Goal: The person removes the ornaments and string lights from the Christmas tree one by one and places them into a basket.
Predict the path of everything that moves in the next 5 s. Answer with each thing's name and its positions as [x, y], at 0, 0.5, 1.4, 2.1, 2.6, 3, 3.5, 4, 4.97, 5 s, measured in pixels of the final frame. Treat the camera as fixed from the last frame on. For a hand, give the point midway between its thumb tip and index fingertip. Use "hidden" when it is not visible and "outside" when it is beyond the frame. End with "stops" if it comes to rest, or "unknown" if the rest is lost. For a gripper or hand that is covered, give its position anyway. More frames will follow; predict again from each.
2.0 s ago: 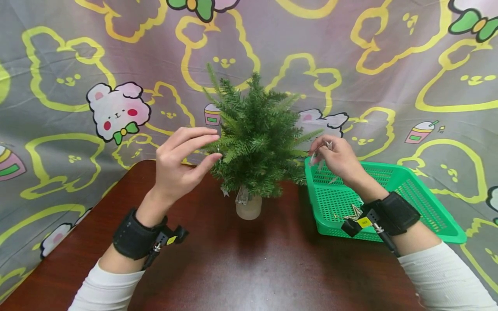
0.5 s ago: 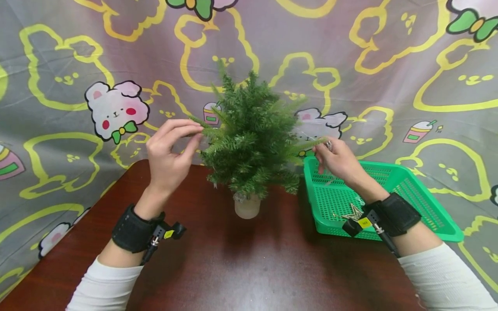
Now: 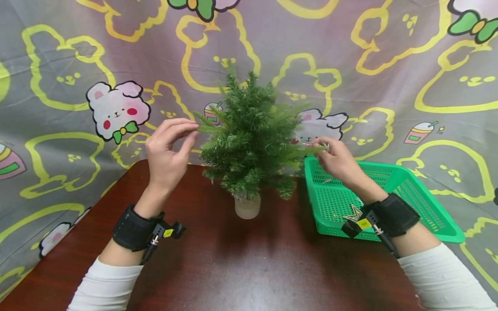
left hand: [196, 127] [195, 125] [229, 140] [236, 141] [229, 137] [221, 133] [215, 129] [209, 127] stops

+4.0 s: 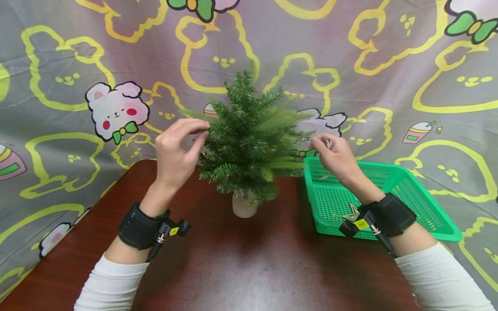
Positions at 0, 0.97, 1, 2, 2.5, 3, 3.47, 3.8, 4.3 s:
star string lights with battery box: [327, 148] [331, 151] [331, 151] [332, 151] [326, 152] [334, 148] [343, 147] [340, 150] [331, 154]
left hand: [208, 126] [205, 125] [205, 125] [250, 143] [252, 141] [242, 136] [233, 134] [228, 131] [218, 127]
right hand: [311, 144] [313, 145] [313, 145] [316, 145] [315, 152] [318, 143] [327, 136] [326, 139] [315, 150]

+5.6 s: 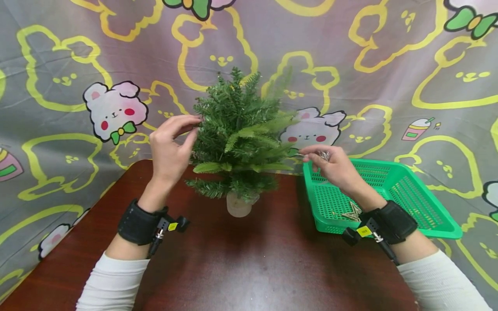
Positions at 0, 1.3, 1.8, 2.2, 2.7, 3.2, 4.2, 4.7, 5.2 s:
left hand: [198, 121] [207, 124] [242, 138] [254, 138] [242, 134] [228, 131] [211, 123] [201, 119] [193, 116]
right hand: [304, 153] [298, 158] [299, 160] [300, 157] [298, 156] [299, 162] [298, 163] [295, 156] [296, 156]

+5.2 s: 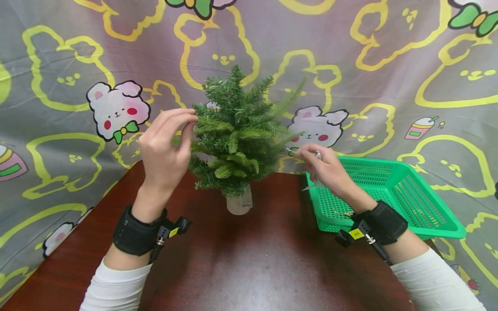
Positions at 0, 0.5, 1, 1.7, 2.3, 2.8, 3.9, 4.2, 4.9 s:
star string lights with battery box: [316, 161] [310, 164] [309, 164] [309, 164] [311, 161] [315, 154] [325, 145] [329, 144] [322, 150]
left hand: [195, 115] [192, 116] [201, 123] [240, 154] [238, 160] [231, 155] [208, 140] [204, 138] [194, 133]
right hand: [298, 156] [295, 163] [292, 163] [293, 164] [292, 157] [295, 149] [310, 147] [313, 144] [310, 140]

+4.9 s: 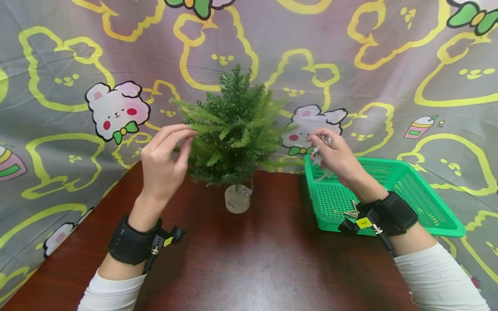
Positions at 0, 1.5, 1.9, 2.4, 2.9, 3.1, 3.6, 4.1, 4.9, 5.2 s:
star string lights with battery box: [321, 149] [317, 161] [316, 159] [316, 159] [313, 160] [312, 160] [312, 159] stops
left hand: [194, 132] [175, 122] [208, 135] [226, 141] [225, 141] [223, 141] [214, 135] [207, 129] [204, 128] [198, 126]
right hand: [310, 139] [298, 155] [298, 152] [300, 152] [295, 153] [294, 153] [292, 154] [292, 146] [287, 147] [293, 150]

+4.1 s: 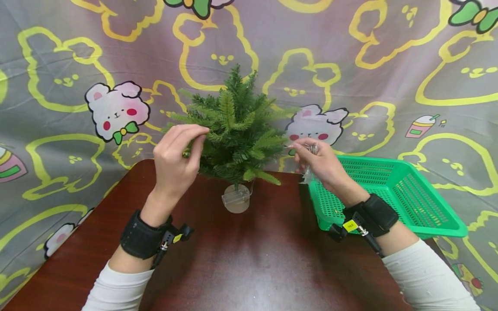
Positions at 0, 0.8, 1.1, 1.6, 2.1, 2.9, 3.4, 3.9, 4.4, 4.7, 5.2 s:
star string lights with battery box: [310, 158] [306, 157] [308, 159] [303, 163] [301, 164] [297, 164] [296, 164] [296, 168] stops
left hand: [206, 130] [203, 129] [197, 126] [192, 124] [187, 122] [181, 120] [180, 119] [178, 117] [179, 119] [181, 123] [242, 152]
right hand: [292, 147] [287, 147] [293, 150] [289, 160] [290, 161] [288, 160] [283, 167] [281, 171] [283, 170] [283, 166] [283, 163]

